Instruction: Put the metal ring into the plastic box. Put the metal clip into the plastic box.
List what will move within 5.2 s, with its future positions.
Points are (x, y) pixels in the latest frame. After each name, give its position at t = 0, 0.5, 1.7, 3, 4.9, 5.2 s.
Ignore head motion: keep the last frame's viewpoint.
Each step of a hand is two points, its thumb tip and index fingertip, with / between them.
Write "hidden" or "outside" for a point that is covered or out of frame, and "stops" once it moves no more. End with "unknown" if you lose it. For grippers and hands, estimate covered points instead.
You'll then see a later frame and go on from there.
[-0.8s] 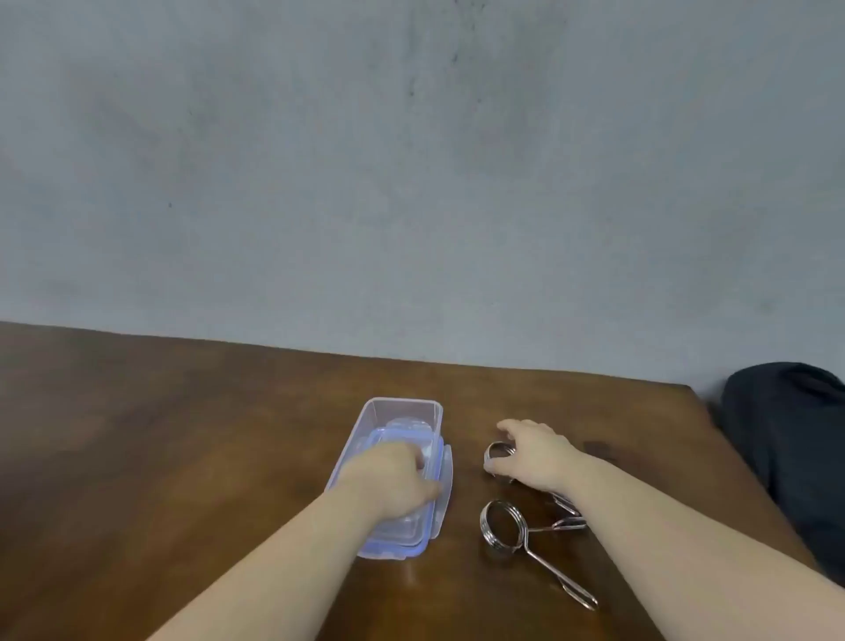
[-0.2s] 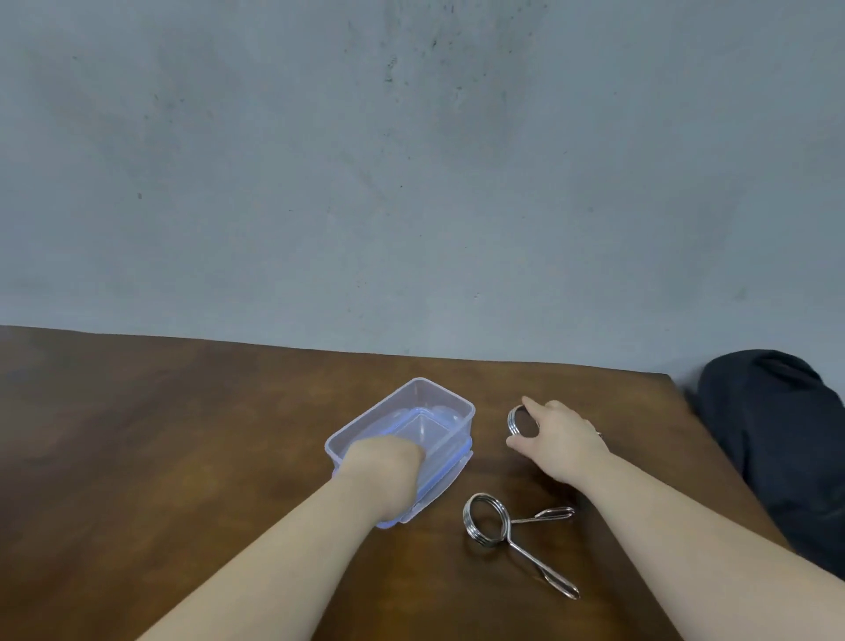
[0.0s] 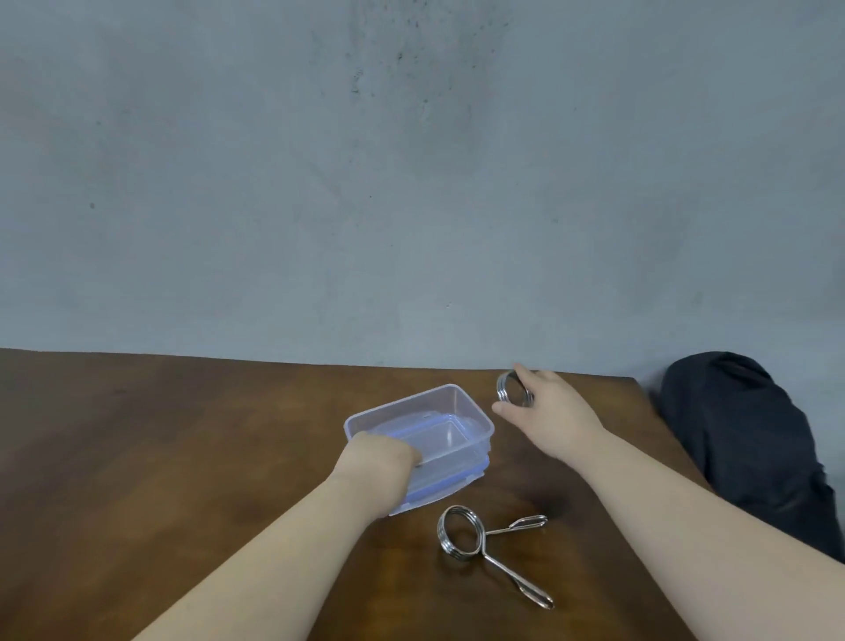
clear plastic box: (422, 439) (467, 460) (470, 451) (461, 458) (475, 468) (479, 471)
clear lid with blue rim: (425, 463) (470, 476) (468, 472) (462, 483) (503, 624) (502, 637)
metal spring ring clip: (526, 393) (455, 409) (444, 463) stops
metal spring ring clip: (487, 545) (487, 545) (485, 549) (461, 435) (478, 465) (478, 465)
left hand: (383, 472)/(413, 456) (422, 468)/(417, 426) (423, 504)/(405, 462) (417, 498)/(407, 462) (317, 585)/(439, 619) outside
right hand: (495, 401)/(516, 363) (426, 419)/(439, 392) (456, 499)/(462, 500) (445, 452)/(447, 422) (492, 491)/(515, 501) (490, 501)/(486, 488)

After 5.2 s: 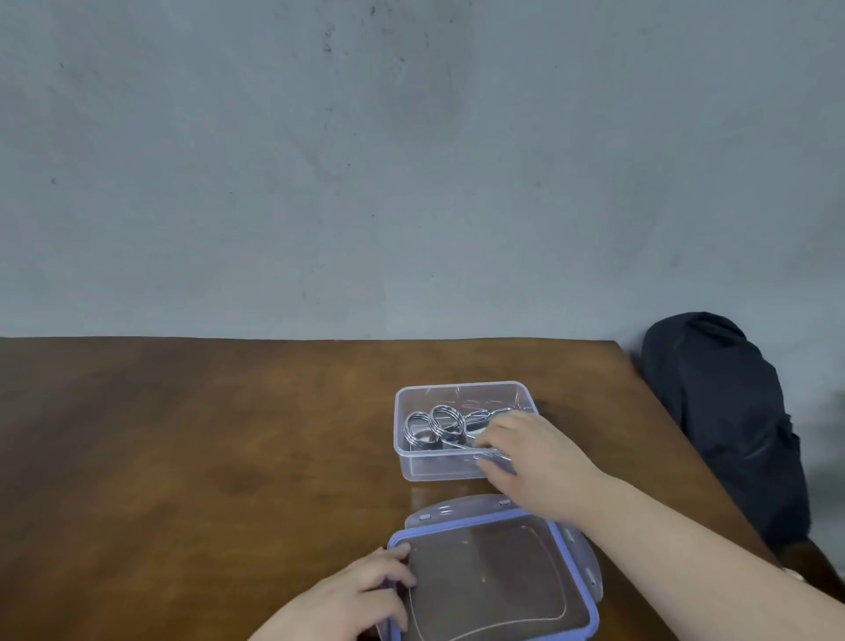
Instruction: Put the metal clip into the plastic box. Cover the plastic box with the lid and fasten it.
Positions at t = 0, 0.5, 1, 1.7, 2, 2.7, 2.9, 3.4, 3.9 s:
clear lid with blue rim: (491, 579) (509, 511) (480, 422) (465, 414) (470, 419) (464, 425) stops
left hand: (398, 616)/(412, 626) (408, 499)/(410, 505) (372, 399)/(382, 419) (401, 389)/(406, 403) (397, 399)/(407, 414) (410, 401)/(398, 384) (411, 401)/(413, 374) (440, 474)/(451, 385) (459, 462)/(435, 381)
right hand: (478, 457)/(474, 446) (498, 422)/(499, 445) (544, 382)/(546, 395) (518, 383)/(516, 387) (520, 392)/(514, 396) (518, 402)/(503, 374) (515, 403)/(496, 380) (497, 478)/(473, 385) (486, 485)/(478, 384)

